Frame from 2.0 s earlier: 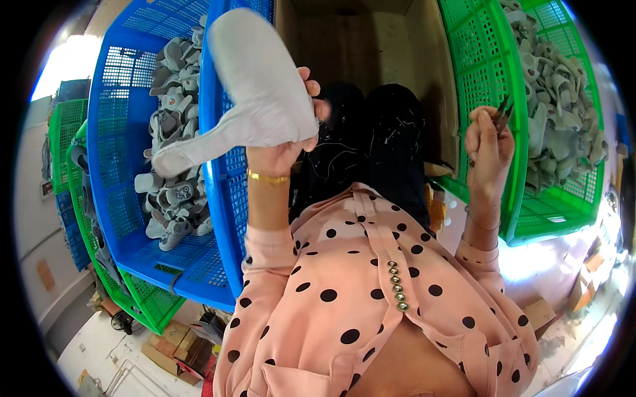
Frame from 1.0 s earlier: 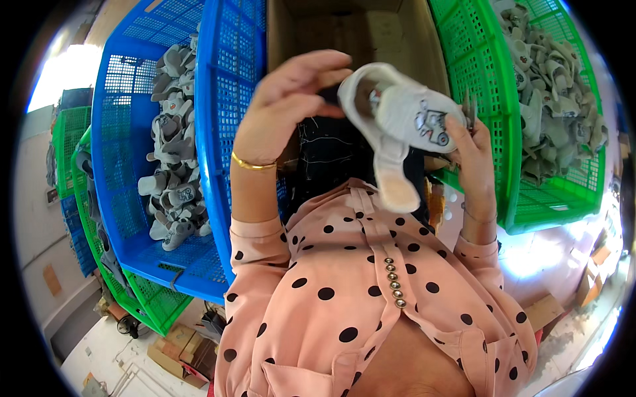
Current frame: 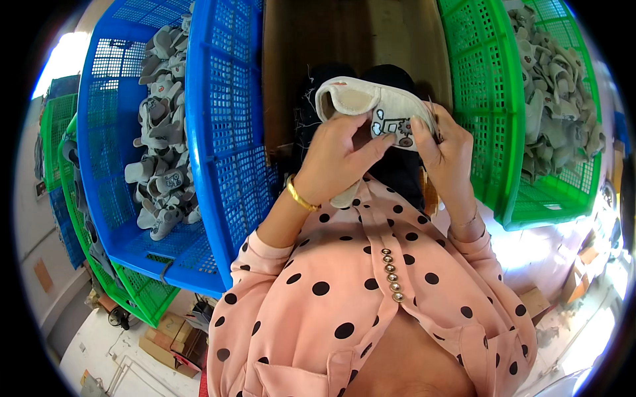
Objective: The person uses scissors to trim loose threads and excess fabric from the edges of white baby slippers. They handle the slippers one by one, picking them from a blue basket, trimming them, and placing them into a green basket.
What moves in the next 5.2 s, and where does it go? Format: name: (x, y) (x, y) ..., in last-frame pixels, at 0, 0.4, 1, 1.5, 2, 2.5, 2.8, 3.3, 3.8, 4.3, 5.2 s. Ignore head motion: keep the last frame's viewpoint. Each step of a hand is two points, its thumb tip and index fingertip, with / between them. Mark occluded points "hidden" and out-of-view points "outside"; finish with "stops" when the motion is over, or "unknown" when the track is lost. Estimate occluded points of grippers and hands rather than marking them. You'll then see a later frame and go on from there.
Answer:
white baby slipper with tractor print: (376, 109) (395, 111) (510, 119) (486, 113) (458, 101) (431, 91) (412, 102) (427, 87) (378, 99) (368, 178) (368, 183)
small metal thread scissors: (433, 119) (429, 141) (549, 136) (546, 142) (532, 128) (506, 123) (473, 138) (503, 126) (432, 130) (406, 142) (403, 144)
left hand: (384, 146)/(384, 130) (375, 117)/(385, 103) (296, 86)/(314, 100) (358, 100)/(362, 85) (428, 151)/(442, 138) (399, 132)/(400, 121) (396, 121)/(406, 103) (297, 79)/(304, 80) (358, 114)/(362, 113) (367, 153)/(358, 149) (370, 164)/(373, 158)
right hand: (410, 120)/(418, 105) (412, 140)/(426, 103) (539, 127)/(543, 137) (532, 126)/(531, 126) (512, 113)/(507, 108) (487, 113)/(482, 100) (453, 123)/(464, 106) (483, 112)/(474, 105) (425, 134)/(420, 129) (400, 152)/(411, 149) (401, 155)/(408, 157)

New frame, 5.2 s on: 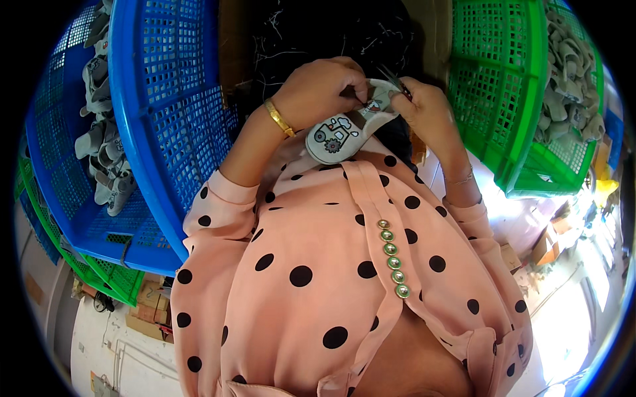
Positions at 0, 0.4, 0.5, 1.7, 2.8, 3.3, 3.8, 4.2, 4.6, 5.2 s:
white baby slipper with tractor print: (350, 127) (354, 129) (357, 128) (368, 134) (388, 93) (386, 95) (368, 86) (366, 92) (382, 90) (401, 73)
small metal thread scissors: (396, 82) (388, 84) (388, 83) (400, 88) (426, 99) (416, 90) (397, 108) (405, 109) (423, 101) (459, 76)
left hand: (354, 104)/(358, 96) (364, 99)/(368, 90) (366, 100)/(367, 93) (377, 93)/(374, 93) (369, 89)/(368, 80) (368, 99)/(384, 78) (363, 121)/(371, 111) (363, 123)/(369, 117) (373, 124)/(380, 114) (381, 140)/(397, 128)
right hand: (393, 95)/(400, 99) (388, 96)/(395, 98) (387, 96)/(394, 99) (424, 113)/(424, 95) (395, 106)/(415, 106) (407, 103)/(410, 100) (391, 115)/(396, 106) (387, 117)/(379, 112) (404, 107)/(398, 110) (437, 84)/(423, 79)

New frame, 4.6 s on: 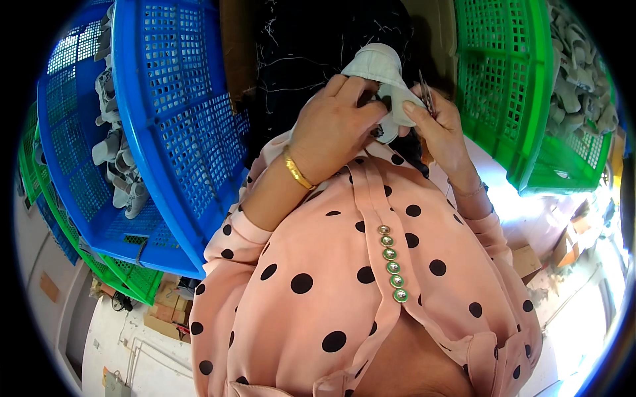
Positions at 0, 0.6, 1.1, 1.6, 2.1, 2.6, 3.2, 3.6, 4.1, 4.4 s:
white baby slipper with tractor print: (383, 87) (399, 68) hidden hidden hidden hidden hidden hidden hidden hidden
white baby slipper with tractor print: hidden hidden hidden (168, 126) (79, 128) (371, 93) (366, 120) (367, 113) (368, 118) (371, 113)
small metal thread scissors: (426, 96) (461, 67) (590, 91) (478, 64) outside (459, 41) (397, 89) (394, 97) (373, 93) (406, 92)
left hand: (375, 123)/(381, 112) (381, 139)/(395, 125) (106, 186)/(106, 186) (181, 127)/(177, 131) (76, 154)/(81, 124) (379, 40)/(387, 36) (363, 101)/(362, 86) (358, 83)/(351, 81) (352, 73)/(350, 77) (328, 62)/(339, 63)
right hand: (407, 103)/(401, 107) (439, 77)/(424, 73) unknown

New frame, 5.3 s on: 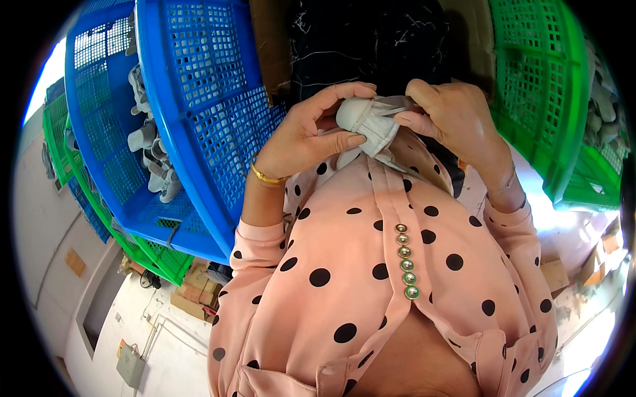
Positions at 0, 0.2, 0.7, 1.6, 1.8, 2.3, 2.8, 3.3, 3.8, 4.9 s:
white baby slipper with tractor print: (370, 124) (367, 123) (367, 122) (367, 117) (367, 117) (372, 116) (411, 99) (403, 110) (401, 118) (399, 126)
small metal thread scissors: (397, 105) (393, 105) (390, 104) (388, 101) (388, 101) (405, 77) (439, 64) (440, 77) (412, 84) (431, 93)
left hand: (365, 143)/(371, 92) (361, 143)/(369, 94) (360, 142)/(368, 92) (362, 137)/(369, 89) (362, 137)/(369, 89) (364, 137)/(370, 88) (387, 194)/(407, 176) (375, 133)/(382, 105) (372, 88)/(373, 93) (382, 113)/(380, 107)
right hand: (395, 121)/(424, 105) (390, 121)/(421, 105) (390, 117)/(422, 102) (387, 113)/(417, 97) (386, 114)/(417, 99) (403, 90)/(411, 94) (422, 80)/(432, 63) (417, 87)/(431, 76) (397, 107)/(419, 85) (405, 109)/(426, 93)

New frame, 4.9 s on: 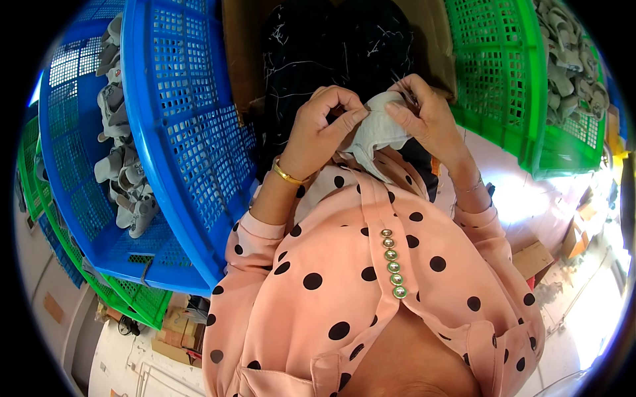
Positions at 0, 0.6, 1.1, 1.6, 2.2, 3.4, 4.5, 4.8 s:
white baby slipper with tractor print: (378, 127) (371, 128) (375, 130) (382, 129) (386, 136) (375, 147) (365, 129) (364, 130)
small metal thread scissors: (405, 91) (398, 94) (402, 93) (405, 102) (398, 107) (405, 66) (369, 107) (367, 107)
left hand: (360, 115)/(358, 110) (351, 125)/(350, 119) (347, 91)/(354, 90) (380, 94)/(365, 120) (384, 91)/(369, 118) (369, 145)/(363, 129) (347, 99)/(351, 102) (346, 105)/(352, 109)
right hand: (384, 108)/(398, 94) (378, 112)/(393, 93) (381, 109)/(397, 92) (389, 112)/(403, 99) (398, 122)/(425, 116) (386, 80)/(385, 95) (368, 118)/(398, 113) (364, 119)/(394, 114)

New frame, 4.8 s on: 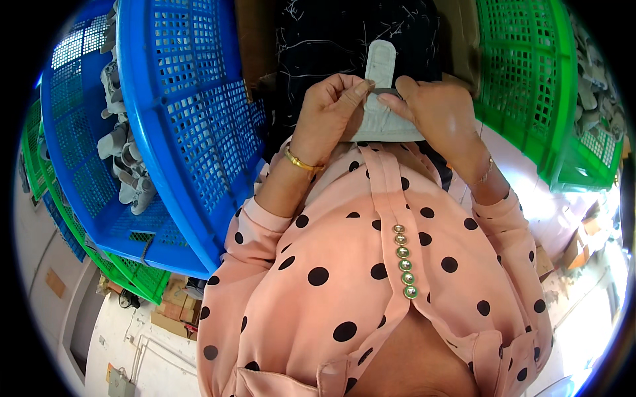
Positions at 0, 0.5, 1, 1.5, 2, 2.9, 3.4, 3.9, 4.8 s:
white baby slipper with tractor print: (383, 115) (389, 117) (389, 118) (388, 119) (379, 111) (383, 126) (382, 133) (375, 127) (371, 129)
small metal thread scissors: (388, 91) (403, 86) (406, 115) (397, 112) (415, 69) (425, 80) (474, 44) (410, 91) (406, 102)
left hand: (364, 86)/(370, 92) (365, 113)/(365, 93) (380, 124)/(376, 115) (380, 118)/(371, 113) (331, 77)/(341, 80) (382, 103)/(382, 94) (378, 107)/(376, 107) (364, 88)/(368, 85) (363, 93)/(366, 93)
right hand: (382, 104)/(416, 102) (398, 99)/(410, 98) (408, 124)/(436, 119) (400, 123)/(426, 113) (414, 76)/(417, 88) (407, 87)/(418, 78) (447, 52)/(453, 72) (398, 105)/(431, 104) (401, 114)/(439, 112)

